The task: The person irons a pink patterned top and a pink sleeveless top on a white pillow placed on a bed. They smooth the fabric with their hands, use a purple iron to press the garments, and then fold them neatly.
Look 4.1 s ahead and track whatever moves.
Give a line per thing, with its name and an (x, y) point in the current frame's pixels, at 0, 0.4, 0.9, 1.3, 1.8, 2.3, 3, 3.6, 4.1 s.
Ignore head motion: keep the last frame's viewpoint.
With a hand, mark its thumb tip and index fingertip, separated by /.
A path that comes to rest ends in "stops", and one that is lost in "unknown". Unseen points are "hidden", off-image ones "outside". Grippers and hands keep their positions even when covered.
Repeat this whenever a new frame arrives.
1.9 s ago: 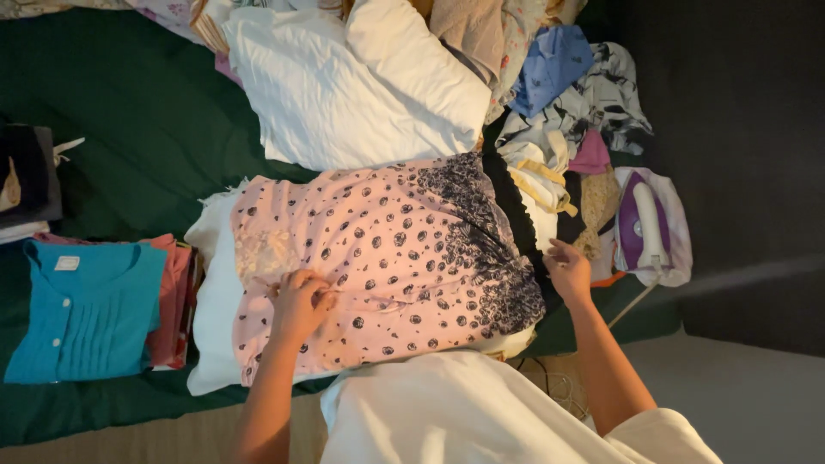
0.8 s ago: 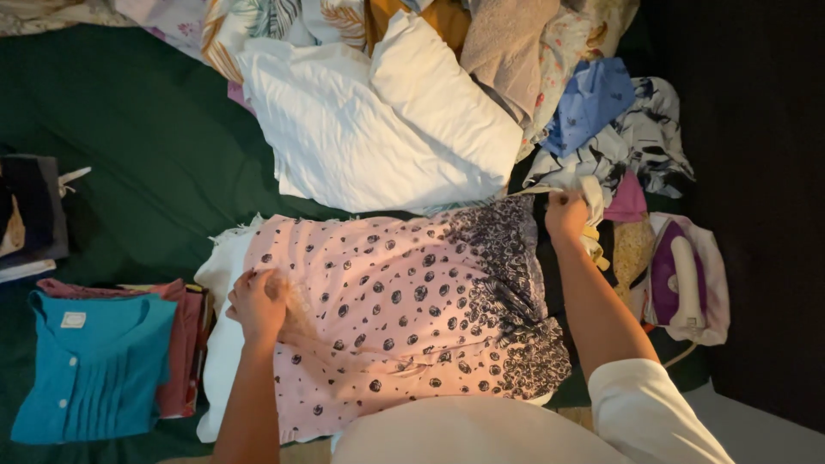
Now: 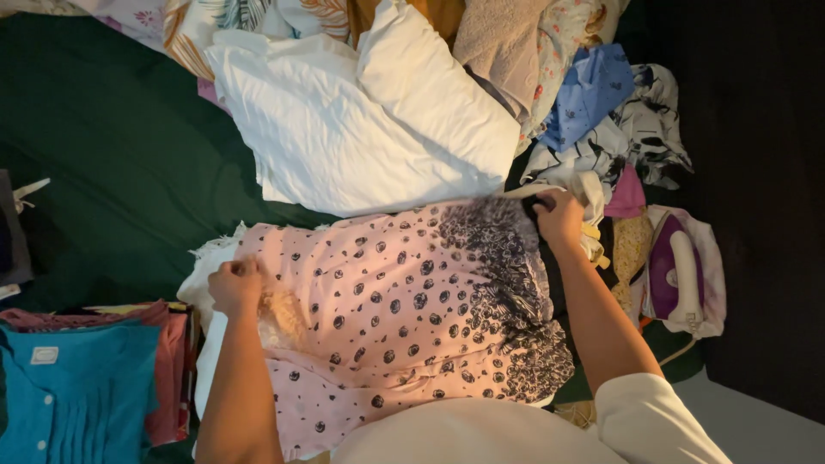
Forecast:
light pink patterned top: (400, 316) (403, 323) (391, 314) (401, 311) (401, 352) (413, 356) (410, 350) (419, 345) (426, 353)
left hand: (250, 258)/(242, 267) (265, 252)/(243, 258) (241, 246)/(228, 236) (247, 259)/(244, 245) (205, 332)/(201, 318) (249, 379)/(246, 364) (294, 383)/(288, 356) (288, 397)/(299, 381) (309, 371)/(307, 346)
right hand: (533, 207)/(537, 197) (520, 226)/(513, 194) (509, 222)/(518, 206) (515, 227)/(520, 219) (565, 257)/(575, 254) (583, 323)/(584, 323) (378, 390)/(373, 375) (388, 384)/(389, 375) (413, 359)/(414, 356)

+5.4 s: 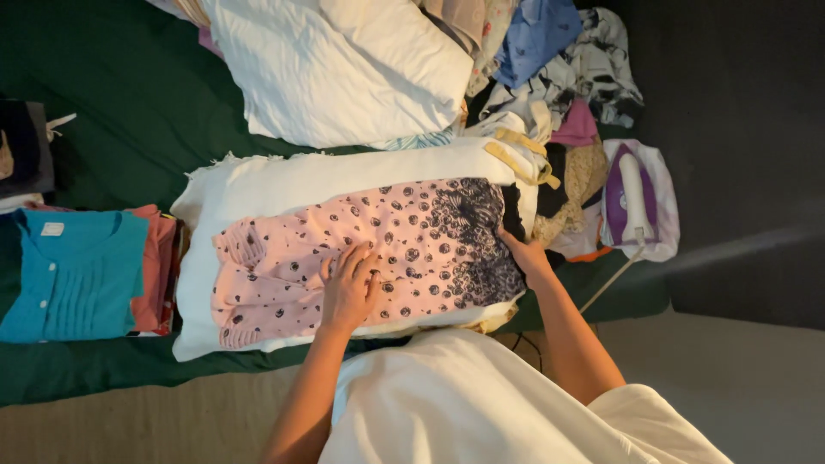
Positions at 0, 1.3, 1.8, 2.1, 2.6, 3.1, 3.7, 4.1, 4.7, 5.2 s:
light pink patterned top: (371, 258) (332, 267) (326, 268) (328, 268) (321, 273) (311, 272) (312, 273) (277, 280) (296, 281) (270, 266)
left hand: (379, 274)/(378, 254) (352, 235)/(367, 228) (379, 265)/(365, 221) (360, 283)/(349, 239) (383, 271)/(379, 241) (323, 242)/(334, 238) (306, 264)/(317, 266) (248, 285)/(254, 268) (246, 293)/(243, 275) (234, 247)/(263, 275)
right hand: (491, 227)/(515, 242) (411, 270)/(413, 211) (433, 247)/(432, 232) (417, 250)/(434, 232) (417, 273)/(411, 241) (387, 279)/(380, 218) (280, 322)/(295, 256) (301, 296)/(310, 260) (314, 273)/(350, 264) (277, 285)/(286, 261)

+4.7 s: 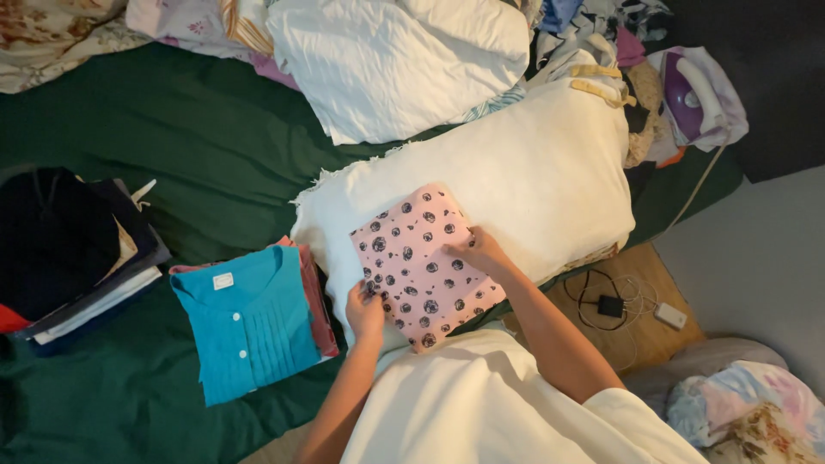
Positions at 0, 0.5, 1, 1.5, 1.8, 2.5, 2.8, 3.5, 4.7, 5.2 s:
light pink patterned top: (423, 266) (430, 243) (463, 216) (466, 235) (464, 232) (466, 228) (476, 220) (384, 241) (242, 301) (215, 309)
left hand: (377, 295)/(364, 281) (391, 236)/(422, 255) (381, 226)/(417, 224) (431, 226)/(401, 226) (431, 209)/(418, 210) (424, 203)/(394, 204) (452, 237)/(419, 212) (346, 266)/(333, 235) (255, 304)/(211, 281) (314, 267)/(273, 239)
right hand: (446, 248)/(466, 232) (453, 253)/(445, 232) (490, 243)/(474, 248) (527, 223)/(522, 208) (510, 204)/(515, 194) (512, 203)/(526, 199) (524, 218)/(545, 180) (440, 250)/(433, 208) (307, 313)/(284, 267) (362, 277)/(356, 240)

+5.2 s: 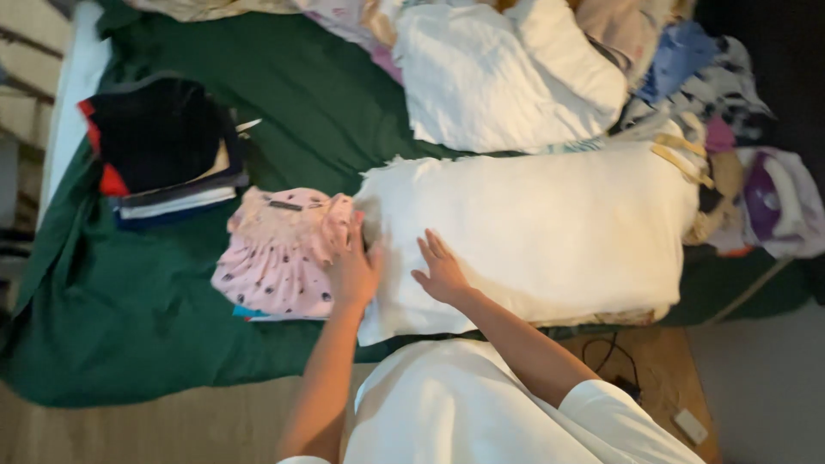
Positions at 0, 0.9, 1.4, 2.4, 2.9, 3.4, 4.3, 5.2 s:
bright pink buttoned top: (718, 134) (718, 134) (718, 134) (688, 165) (705, 161) (745, 107) (591, 227) (575, 218)
left hand: (380, 247)/(356, 209) (510, 298)/(494, 248) (532, 292)/(512, 245) (617, 285)/(607, 237) (620, 283)/(608, 237) (591, 256)/(594, 240) (526, 211)/(522, 211) (507, 231)/(487, 218)
right hand: (414, 274)/(420, 239) (556, 274)/(566, 248) (583, 256)/(589, 231) (668, 193)/(652, 198) (683, 178)/(679, 179) (803, 135)/(782, 125) (581, 218)/(574, 223) (586, 233)/(589, 209)

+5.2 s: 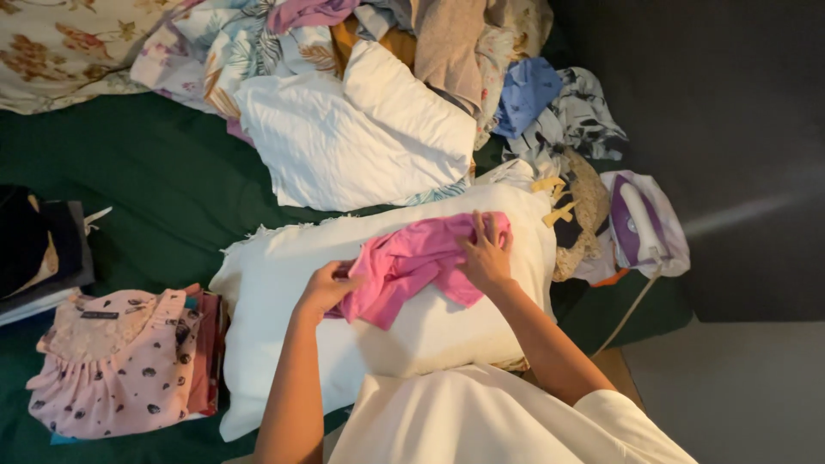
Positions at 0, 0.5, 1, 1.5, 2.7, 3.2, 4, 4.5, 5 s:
bright pink buttoned top: (415, 262) (407, 220) (411, 232) (434, 245) (429, 244) (420, 193) (354, 170) (375, 227) (391, 237)
left hand: (369, 279)/(356, 266) (300, 206)/(297, 205) (280, 219)/(275, 212) (410, 319)/(412, 293) (357, 256)/(355, 261) (311, 180)/(296, 182) (337, 263)/(339, 259) (347, 346)/(351, 351) (311, 313)/(303, 307)
right hand: (458, 266)/(458, 242) (502, 186)/(506, 181) (531, 183)/(533, 171) (478, 270)/(473, 261) (496, 239)/(509, 253) (503, 140)/(511, 146) (438, 232)/(423, 234) (458, 199)/(455, 196) (488, 222)/(498, 233)

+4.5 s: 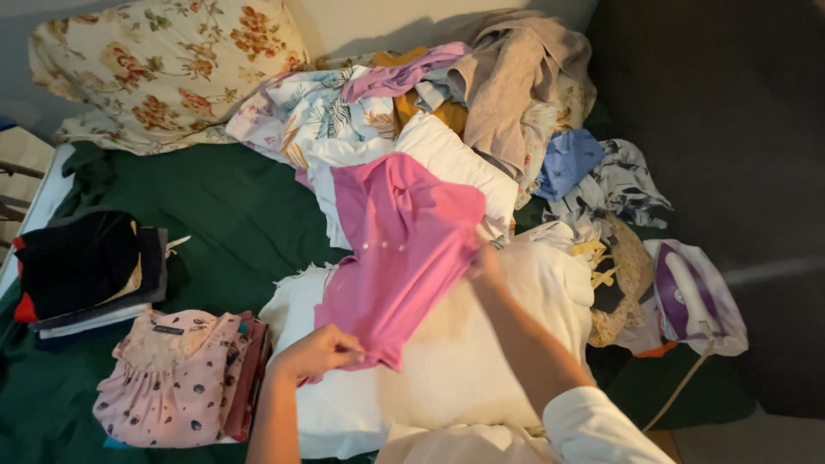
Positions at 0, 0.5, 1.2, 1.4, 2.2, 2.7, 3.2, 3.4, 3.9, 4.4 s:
bright pink buttoned top: (393, 255) (408, 269) (390, 135) (390, 201) (416, 275) (419, 281) (417, 284) (416, 289) (413, 279) (412, 272)
left hand: (358, 362)/(361, 367) (328, 338)/(322, 332) (240, 178)/(233, 173) (262, 255)/(257, 254) (249, 356)/(242, 328) (318, 386)/(306, 387) (274, 382)/(266, 378) (267, 394)/(266, 390) (316, 360)/(297, 336) (295, 330)/(293, 336)
right hand: (473, 240)/(471, 238) (501, 263)/(511, 275) (533, 106)/(534, 108) (541, 190)/(541, 193) (582, 271)/(591, 272) (556, 329)/(566, 327) (594, 301)/(591, 319) (577, 313)/(578, 317) (557, 322)/(566, 285) (566, 296)/(573, 270)

